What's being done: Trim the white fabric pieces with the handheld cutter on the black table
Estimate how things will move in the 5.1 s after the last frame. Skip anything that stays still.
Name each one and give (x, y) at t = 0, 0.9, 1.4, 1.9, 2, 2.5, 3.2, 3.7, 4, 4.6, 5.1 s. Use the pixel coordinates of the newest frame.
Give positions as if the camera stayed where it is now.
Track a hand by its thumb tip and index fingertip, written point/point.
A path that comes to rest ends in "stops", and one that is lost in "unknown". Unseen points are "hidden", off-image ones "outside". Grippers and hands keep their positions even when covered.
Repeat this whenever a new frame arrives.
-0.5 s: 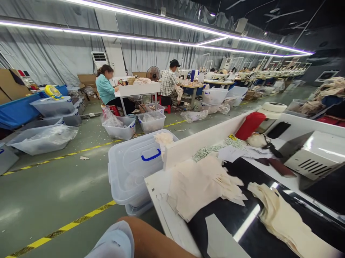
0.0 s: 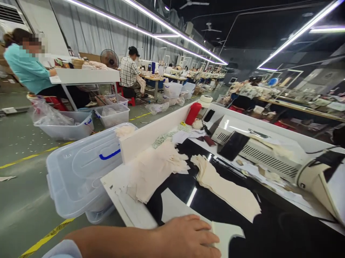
left hand: outside/(216, 253) outside outside outside outside outside outside outside outside outside outside

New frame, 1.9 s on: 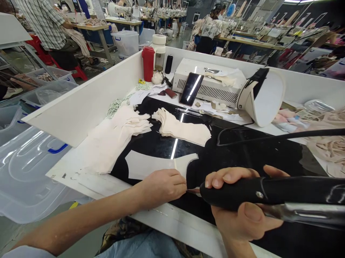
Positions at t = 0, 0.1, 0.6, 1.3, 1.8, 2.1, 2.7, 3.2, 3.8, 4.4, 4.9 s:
black corded handheld cutter: (271, 197) (270, 197) (271, 201) (268, 201) (266, 199) (267, 199) (266, 199) (271, 195) (265, 190) (269, 192) (266, 190)
left hand: (184, 189)/(181, 193) (184, 188)/(182, 192) (184, 182)/(184, 184) (182, 189)/(187, 190) stops
right hand: (245, 197)/(272, 169) (245, 199)/(272, 169) (245, 201)/(269, 172) (243, 201)/(268, 172) (241, 199)/(266, 173) (243, 199)/(268, 173) (240, 198)/(265, 172) (246, 193)/(272, 169) (240, 191)/(262, 167) (239, 188)/(262, 167) (236, 190)/(258, 166)

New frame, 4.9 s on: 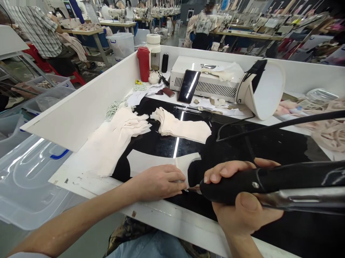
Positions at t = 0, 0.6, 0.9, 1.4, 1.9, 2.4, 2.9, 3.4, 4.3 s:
white fabric piece: (162, 161) (163, 162) (160, 172) (151, 171) stops
black corded handheld cutter: (268, 186) (275, 191) (309, 198) (321, 171) (320, 171) (321, 170) (329, 177) (329, 181) (320, 184)
left hand: (185, 191)/(188, 188) (183, 192)/(187, 186) (180, 213)/(182, 208) (197, 190)/(200, 187) (195, 188)/(200, 184) (195, 188)/(200, 183) (194, 189)/(199, 183) (189, 188)/(193, 186) (189, 187)/(193, 185)
right hand: (238, 186)/(259, 161) (235, 190)/(257, 166) (267, 195)/(287, 167) (263, 171)/(284, 155) (262, 170)/(278, 155) (256, 168)/(277, 153) (259, 171)/(281, 158) (260, 177)/(282, 161) (264, 180)/(284, 163)

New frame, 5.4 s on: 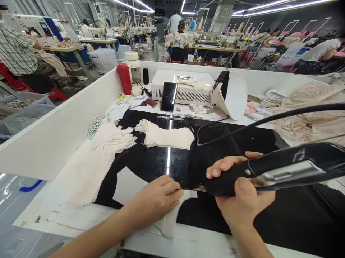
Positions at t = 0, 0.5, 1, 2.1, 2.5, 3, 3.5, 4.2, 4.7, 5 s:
white fabric piece: (141, 186) (140, 186) (141, 187) (149, 181) (150, 180) (152, 186) (151, 186) (152, 185) stops
black corded handheld cutter: (271, 172) (277, 178) (271, 179) (275, 193) (273, 198) (269, 200) (254, 180) (248, 180) (243, 190) (236, 182)
left hand: (181, 198)/(185, 194) (179, 198)/(184, 195) (180, 198)/(185, 195) (164, 192)/(177, 194) (178, 199)/(179, 192) (188, 239)/(186, 198) (187, 242)/(186, 199) (182, 241)/(183, 203) (181, 246)/(180, 204) (183, 245)/(181, 204)
right hand: (232, 172)/(246, 156) (238, 181)/(248, 160) (229, 183)/(241, 162) (233, 192)/(253, 171) (234, 197)/(252, 175) (237, 199)/(252, 175) (216, 181)/(231, 161) (212, 182)/(228, 163) (215, 190)/(231, 167) (210, 183)/(226, 161)

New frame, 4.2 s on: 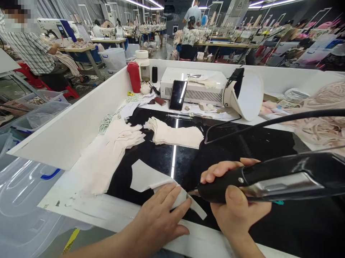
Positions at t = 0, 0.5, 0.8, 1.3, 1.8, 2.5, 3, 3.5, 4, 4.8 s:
white fabric piece: (160, 181) (161, 182) (162, 181) (162, 182) (171, 182) (168, 181) (166, 188) (167, 182) (167, 178) (167, 178)
black corded handheld cutter: (265, 181) (259, 191) (252, 182) (246, 176) (259, 163) (275, 201) (272, 201) (270, 203) (268, 204) (255, 184)
left hand: (188, 238)/(190, 201) (186, 243)/(187, 202) (188, 242)/(188, 202) (190, 241)/(188, 203) (159, 195)/(174, 190) (165, 199)/(175, 190) (189, 218)/(191, 217) (185, 208)/(190, 202) (183, 207)/(188, 201) (184, 212)/(188, 203)
right hand: (225, 181)/(243, 163) (229, 189)/(247, 167) (224, 181)/(240, 161) (217, 176)/(234, 157) (227, 160)/(247, 146) (250, 205)/(260, 175) (243, 205)/(254, 176) (245, 208)/(257, 176) (246, 209)/(258, 178) (231, 181)/(247, 162)

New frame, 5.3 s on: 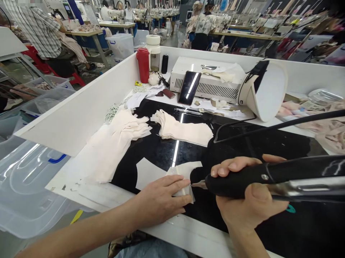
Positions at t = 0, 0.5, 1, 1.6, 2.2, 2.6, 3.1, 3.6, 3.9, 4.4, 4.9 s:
white fabric piece: (170, 173) (169, 195) (183, 185) (183, 183) (182, 182) (181, 186) (177, 203) (175, 207) stops
black corded handheld cutter: (275, 178) (295, 222) (314, 226) (314, 225) (302, 211) (303, 212) (317, 216) (314, 217) (312, 216) stops
left hand: (187, 207)/(191, 197) (197, 245)/(198, 217) (190, 214)/(192, 203) (188, 216)/(193, 205) (188, 220)/(196, 206) (193, 225)/(197, 205) (183, 188)/(190, 189) (182, 201)/(188, 198) (184, 204)/(191, 199) (184, 205)/(193, 198) (181, 204)/(192, 200)
right hand: (244, 173)/(265, 158) (278, 225)/(292, 190) (277, 228)/(292, 193) (279, 231)/(289, 192) (267, 211)/(287, 182) (264, 210)/(282, 180) (263, 211)/(278, 182) (269, 216)/(279, 185) (269, 215)/(283, 184) (271, 217)/(285, 185) (270, 220)/(285, 184)

